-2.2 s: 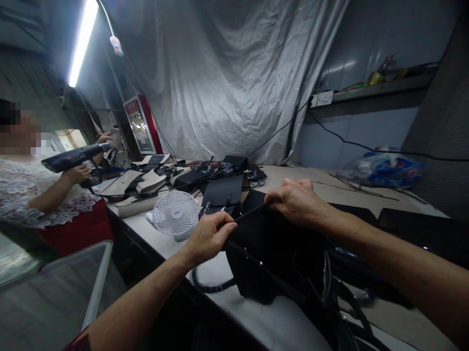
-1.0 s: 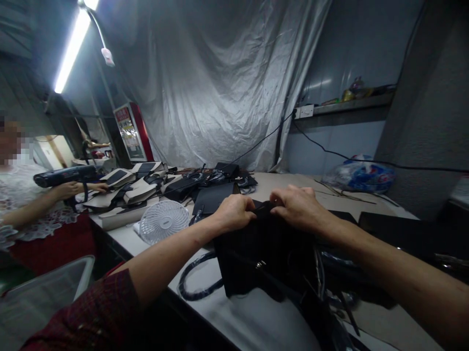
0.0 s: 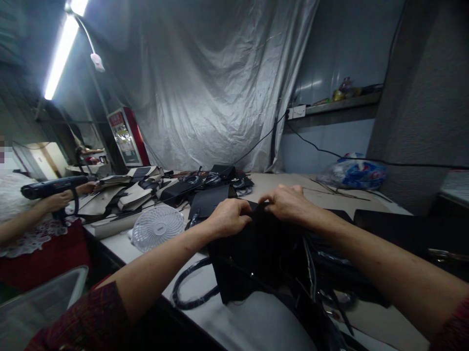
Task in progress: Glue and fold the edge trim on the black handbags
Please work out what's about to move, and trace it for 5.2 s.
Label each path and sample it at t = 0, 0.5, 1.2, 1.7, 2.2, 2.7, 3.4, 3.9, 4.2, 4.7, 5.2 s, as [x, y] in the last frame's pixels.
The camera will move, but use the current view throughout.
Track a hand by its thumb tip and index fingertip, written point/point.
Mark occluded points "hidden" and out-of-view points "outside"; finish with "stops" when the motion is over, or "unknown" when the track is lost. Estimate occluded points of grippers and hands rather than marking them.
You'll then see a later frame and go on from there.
black handbag with straps: [260, 256] [256, 258] [256, 258] [262, 256] [258, 258] [263, 259] [280, 289] [280, 291] [277, 286] [271, 282] [270, 282]
left hand: [249, 220]/[251, 219] [244, 217]/[251, 212] [255, 212]/[252, 213] [257, 210]/[254, 211] [258, 212]/[264, 211] [261, 206]/[259, 208] [255, 235]/[284, 223] [276, 249]/[275, 248] [266, 230]/[261, 233] [261, 221]/[259, 225] [261, 220]/[259, 223]
right hand: [259, 206]/[266, 202] [261, 208]/[264, 206] [259, 208]/[266, 207] [269, 208]/[267, 203] [272, 206]/[273, 204] [275, 201]/[274, 196] [319, 273]/[318, 253] [327, 271]/[323, 254] [328, 253]/[326, 244] [317, 235]/[314, 229] [315, 231]/[314, 234]

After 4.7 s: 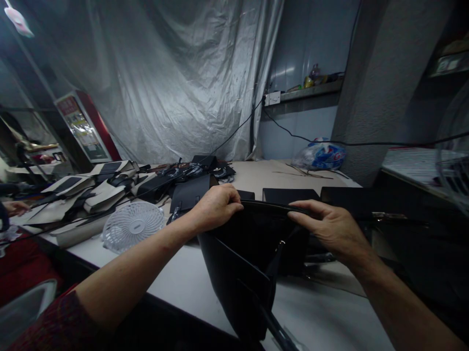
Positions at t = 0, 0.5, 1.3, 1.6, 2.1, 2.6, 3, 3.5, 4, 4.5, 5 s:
black handbag with straps: [251, 261] [250, 261] [246, 259] [246, 259] [245, 260] [244, 263] [265, 269] [271, 265] [272, 265] [272, 265] [268, 263]
left hand: [240, 206]/[239, 210] [240, 205]/[238, 209] [234, 205]/[232, 208] [232, 205]/[231, 207] [227, 204]/[227, 206] [227, 204]/[227, 207] [227, 232]/[223, 210] [229, 218]/[226, 215] [226, 212]/[224, 215] [225, 213]/[224, 217] [220, 224]/[220, 208]
right hand: [289, 212]/[288, 208] [288, 209]/[287, 212] [269, 205]/[265, 207] [264, 204]/[261, 206] [250, 203]/[246, 205] [237, 204]/[234, 206] [256, 217]/[255, 223] [260, 213]/[259, 221] [260, 212]/[260, 219] [252, 210]/[251, 217] [243, 208]/[240, 212]

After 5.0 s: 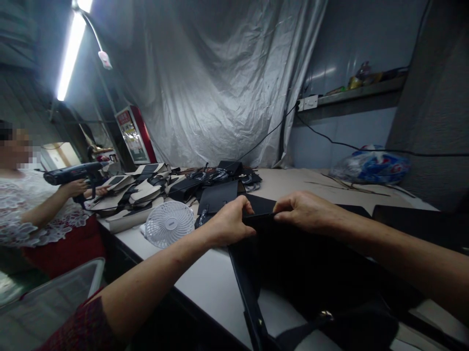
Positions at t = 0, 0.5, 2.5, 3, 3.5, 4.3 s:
black handbag with straps: [308, 285] [301, 283] [359, 280] [301, 289] [332, 314] [330, 334]
left hand: [252, 233]/[252, 216] [256, 222]/[253, 228] [241, 259]/[241, 234] [231, 246]/[228, 236] [258, 269]/[256, 256] [260, 262]/[262, 253]

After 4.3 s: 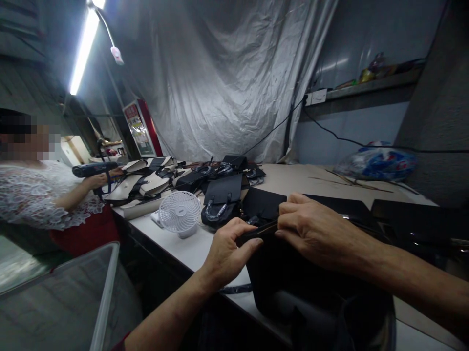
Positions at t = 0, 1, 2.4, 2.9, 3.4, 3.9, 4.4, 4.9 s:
black handbag with straps: [315, 292] [314, 293] [324, 288] [327, 290] [328, 283] [322, 281] [317, 278] [325, 281]
left hand: [260, 240]/[263, 234] [264, 240]/[268, 231] [265, 234]/[268, 240] [268, 232]/[267, 237] [281, 225]/[280, 230] [281, 225]/[280, 230] [301, 219]/[292, 223] [294, 221]/[284, 227]
right hand: [275, 230]/[290, 243] [269, 232]/[282, 243] [301, 219]/[301, 219] [301, 219]/[298, 227] [320, 218]/[311, 215] [316, 214]/[313, 218] [319, 213]/[315, 217] [328, 213]/[323, 216]

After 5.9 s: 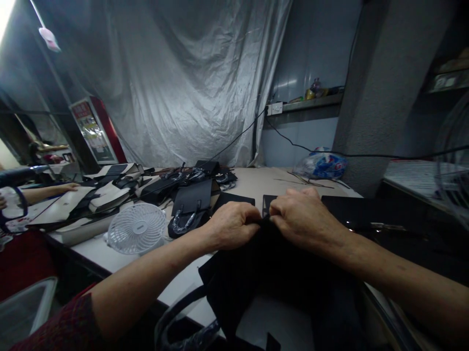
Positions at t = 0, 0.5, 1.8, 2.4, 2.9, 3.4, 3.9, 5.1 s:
black handbag with straps: [282, 283] [288, 280] [275, 274] [272, 276] [269, 276] [268, 272] [268, 271] [271, 269]
left hand: [259, 226]/[263, 228] [267, 219]/[266, 220] [223, 220]/[218, 225] [257, 218]/[253, 220] [250, 212]/[248, 218] [247, 209]/[246, 211] stops
right hand: [275, 214]/[275, 222] [288, 216]/[285, 214] [329, 241]/[324, 226] [312, 240]/[310, 231] [311, 237]/[310, 230] [310, 232]/[311, 228] [311, 227]/[316, 234] [291, 216]/[291, 224]

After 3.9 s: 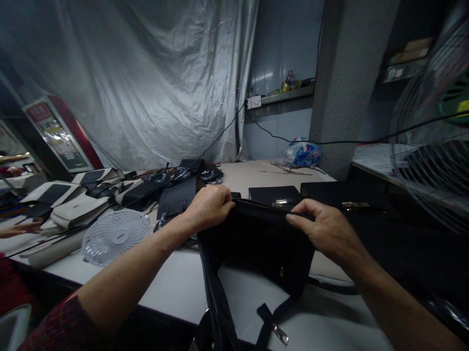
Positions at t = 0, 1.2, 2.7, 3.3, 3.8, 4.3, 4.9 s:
black handbag with straps: [253, 261] [255, 260] [266, 264] [269, 262] [266, 263] [264, 263] [256, 270]
left hand: [231, 203]/[228, 207] [233, 202]/[228, 208] [234, 218]/[232, 217] [232, 213]/[228, 215] [232, 222]/[227, 208] [231, 216]/[225, 216] [223, 209]/[224, 213]
right hand: [289, 215]/[294, 220] [271, 207]/[272, 214] [259, 209]/[261, 216] [252, 210]/[250, 211] [246, 210]/[246, 214] [235, 209]/[235, 214] [240, 208]/[234, 212]

